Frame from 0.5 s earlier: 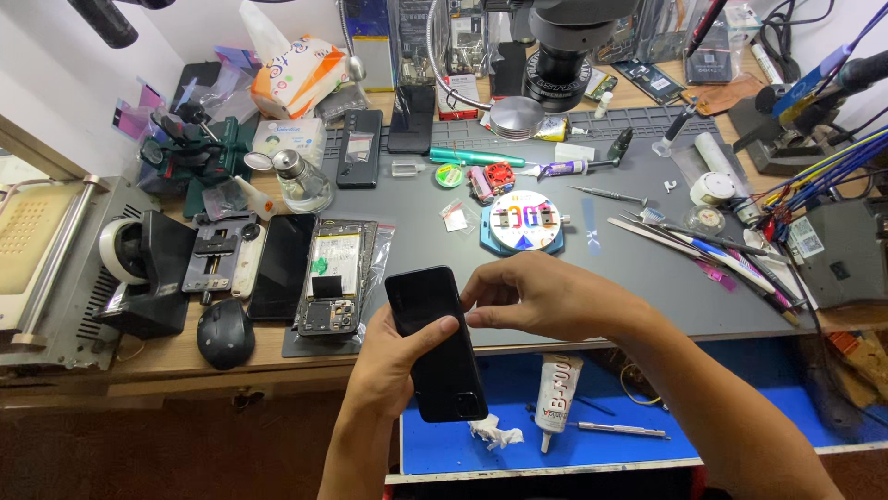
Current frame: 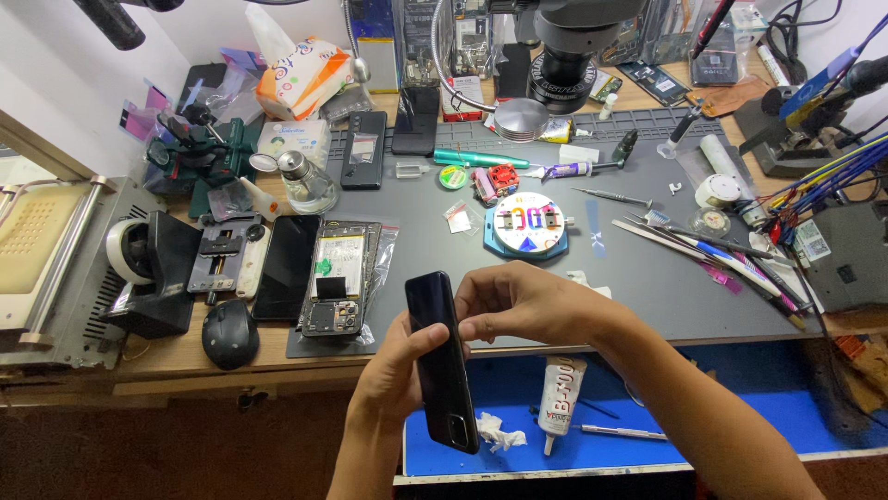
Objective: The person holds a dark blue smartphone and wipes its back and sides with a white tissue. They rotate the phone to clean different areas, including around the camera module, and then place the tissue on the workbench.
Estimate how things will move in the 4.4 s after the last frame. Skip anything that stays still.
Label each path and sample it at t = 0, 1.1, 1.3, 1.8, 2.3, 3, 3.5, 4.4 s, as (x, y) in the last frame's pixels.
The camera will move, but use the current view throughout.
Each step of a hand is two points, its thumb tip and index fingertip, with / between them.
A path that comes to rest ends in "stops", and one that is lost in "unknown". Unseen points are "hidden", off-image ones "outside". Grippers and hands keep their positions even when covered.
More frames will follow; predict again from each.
dark blue smartphone: (441, 361) (472, 356) (466, 361) (444, 330) (442, 305) (432, 292) (419, 285) (471, 336)
left hand: (441, 329)/(450, 309) (457, 306)/(474, 295) (460, 306)/(474, 307) (406, 286)/(435, 280) (430, 306)/(434, 262) (421, 332)/(437, 263) (445, 318)/(421, 264) (460, 308)/(464, 290)
right hand: (462, 335)/(462, 328) (463, 302)/(450, 271) (476, 265)/(461, 267) (536, 304)/(525, 353) (521, 333)/(491, 305) (514, 353)/(509, 298) (483, 331)/(470, 316) (486, 305)/(474, 287)

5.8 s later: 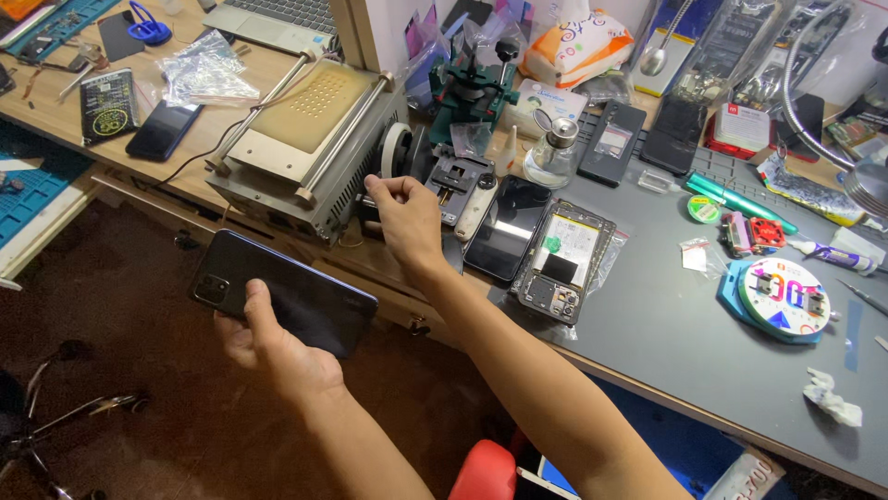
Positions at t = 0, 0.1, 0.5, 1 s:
dark blue smartphone: (284, 293) (283, 292) (286, 289) (369, 276)
strip of clear tape: (375, 183) (373, 189) (372, 206) (408, 214)
left hand: (256, 264)/(240, 270) (251, 263)/(240, 269) (252, 263)/(244, 269) (361, 248)/(347, 245)
right hand: (367, 181)/(372, 188) (369, 186)/(371, 197) (368, 214)/(373, 223) (423, 231)/(423, 215)

